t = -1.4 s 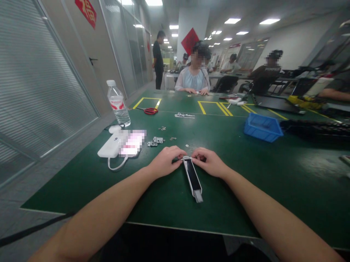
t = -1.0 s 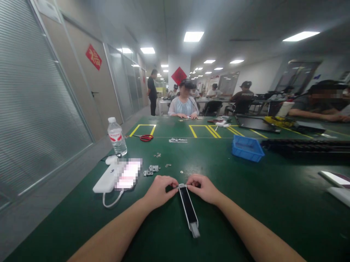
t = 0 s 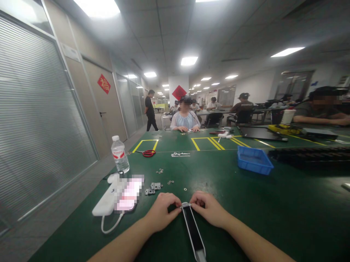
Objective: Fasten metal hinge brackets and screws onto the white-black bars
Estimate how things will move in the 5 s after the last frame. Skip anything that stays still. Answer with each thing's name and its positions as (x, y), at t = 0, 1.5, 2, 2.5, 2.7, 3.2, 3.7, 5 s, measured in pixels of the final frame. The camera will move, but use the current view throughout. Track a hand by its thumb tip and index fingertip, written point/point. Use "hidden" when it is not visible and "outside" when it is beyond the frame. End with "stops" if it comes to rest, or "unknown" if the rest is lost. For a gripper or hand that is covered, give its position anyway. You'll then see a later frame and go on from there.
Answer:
small metal washer: (185, 189) hidden hidden (199, 193) (199, 198) (194, 202) stops
right hand: (192, 204)/(191, 207) (190, 190)/(185, 188) (201, 198)/(200, 200) (201, 196)/(202, 197) (199, 200)/(201, 200) (195, 203)/(193, 192) (195, 204)/(192, 193) (196, 204)/(192, 197)

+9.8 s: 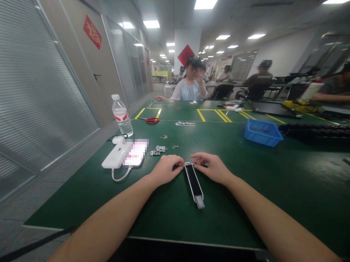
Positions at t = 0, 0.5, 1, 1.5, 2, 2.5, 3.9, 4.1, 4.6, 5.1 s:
left hand: (181, 168)/(184, 167) (182, 169)/(184, 164) (182, 160)/(176, 144) (182, 156)/(177, 144) (170, 161)/(177, 150) (169, 163)/(178, 159) (179, 162)/(183, 161) stops
right hand: (195, 166)/(191, 159) (197, 167)/(191, 160) (198, 168)/(194, 167) stops

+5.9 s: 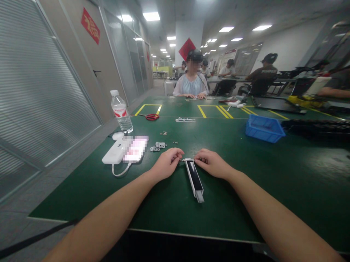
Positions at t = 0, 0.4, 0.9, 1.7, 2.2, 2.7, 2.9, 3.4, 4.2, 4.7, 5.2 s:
left hand: (178, 159)/(184, 156) (178, 158)/(182, 155) (177, 160)/(181, 154) (179, 161)/(180, 155) (180, 162)/(181, 156) (181, 163)/(182, 157) (181, 163)/(183, 158) (181, 163)/(184, 160) (182, 163)/(185, 160) (184, 164)/(186, 160) (174, 156)/(177, 143)

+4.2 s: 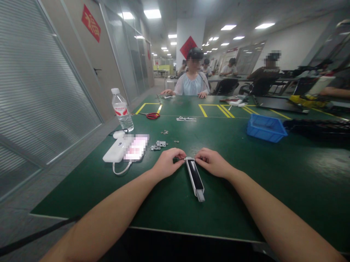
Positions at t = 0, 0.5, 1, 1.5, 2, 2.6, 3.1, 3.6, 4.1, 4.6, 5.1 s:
left hand: (183, 161)/(185, 159) (184, 163)/(187, 159) (175, 155)/(178, 142) (174, 152)/(175, 137) (175, 152)/(177, 140) (179, 153)/(182, 145) (190, 158)/(185, 149) (185, 156)/(184, 151) (182, 161)/(184, 160) stops
right hand: (196, 160)/(194, 162) (196, 160)/(194, 162) (196, 160)/(195, 162) (196, 160)/(194, 162) (196, 160)/(194, 162) (196, 157)/(193, 154) (191, 161)/(189, 160) (196, 158)/(196, 162) stops

